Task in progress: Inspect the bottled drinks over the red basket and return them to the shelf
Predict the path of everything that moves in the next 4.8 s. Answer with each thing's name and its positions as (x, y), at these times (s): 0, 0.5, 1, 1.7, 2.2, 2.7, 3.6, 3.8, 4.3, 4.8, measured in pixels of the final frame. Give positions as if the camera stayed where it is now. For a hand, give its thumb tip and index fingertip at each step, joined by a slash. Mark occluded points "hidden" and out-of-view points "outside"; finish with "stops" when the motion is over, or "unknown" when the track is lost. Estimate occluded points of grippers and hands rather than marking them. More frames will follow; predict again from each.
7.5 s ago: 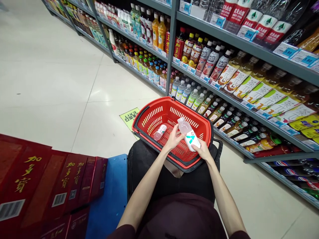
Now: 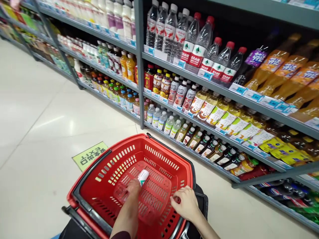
clear drink bottle with white label and green V: hidden hidden (148, 202) outside outside outside outside stops
right hand: (172, 197)/(175, 203) (175, 198)/(175, 203) (169, 209)/(166, 199) (162, 230)/(169, 202) (160, 231)/(171, 202) (173, 218)/(176, 200) (172, 215)/(172, 198) (179, 212)/(173, 198) stops

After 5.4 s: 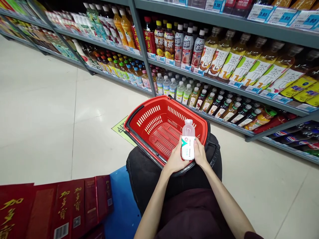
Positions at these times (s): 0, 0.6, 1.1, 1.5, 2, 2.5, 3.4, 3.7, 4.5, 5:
clear drink bottle with white label and green V: (188, 140) (187, 140) (189, 140) (200, 142) (201, 143) (201, 145) (198, 145) stops
left hand: (190, 159)/(180, 135) (193, 159)/(180, 135) (188, 156)/(184, 136) (191, 155)/(190, 140) (198, 163)/(193, 142) (193, 161)/(191, 142) (192, 157)/(188, 140) (190, 153)/(189, 141) (193, 156)/(190, 141) (191, 156)/(190, 142)
right hand: (194, 141)/(189, 139) (193, 141)/(188, 139) (189, 142)/(188, 138) (207, 138)/(198, 136) (211, 135)/(199, 136) (211, 135)/(202, 135) (211, 135)/(203, 133) (206, 133)/(202, 132) (204, 132)/(203, 133) (210, 133)/(204, 134)

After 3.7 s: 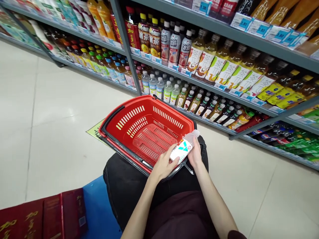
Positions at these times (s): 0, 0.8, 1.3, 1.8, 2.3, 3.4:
clear drink bottle with white label and green V: (184, 147) (185, 149) (184, 149) (182, 147) (179, 146) (192, 142)
left hand: (178, 157)/(177, 145) (180, 160)/(178, 145) (179, 160)/(177, 145) (178, 157)/(173, 144) (174, 153)/(171, 146) (193, 161)/(184, 143)
right hand: (194, 136)/(190, 135) (192, 135)/(191, 136) (197, 135)/(192, 137) (195, 133)/(193, 136) (192, 134)/(190, 136) (203, 125)/(190, 122)

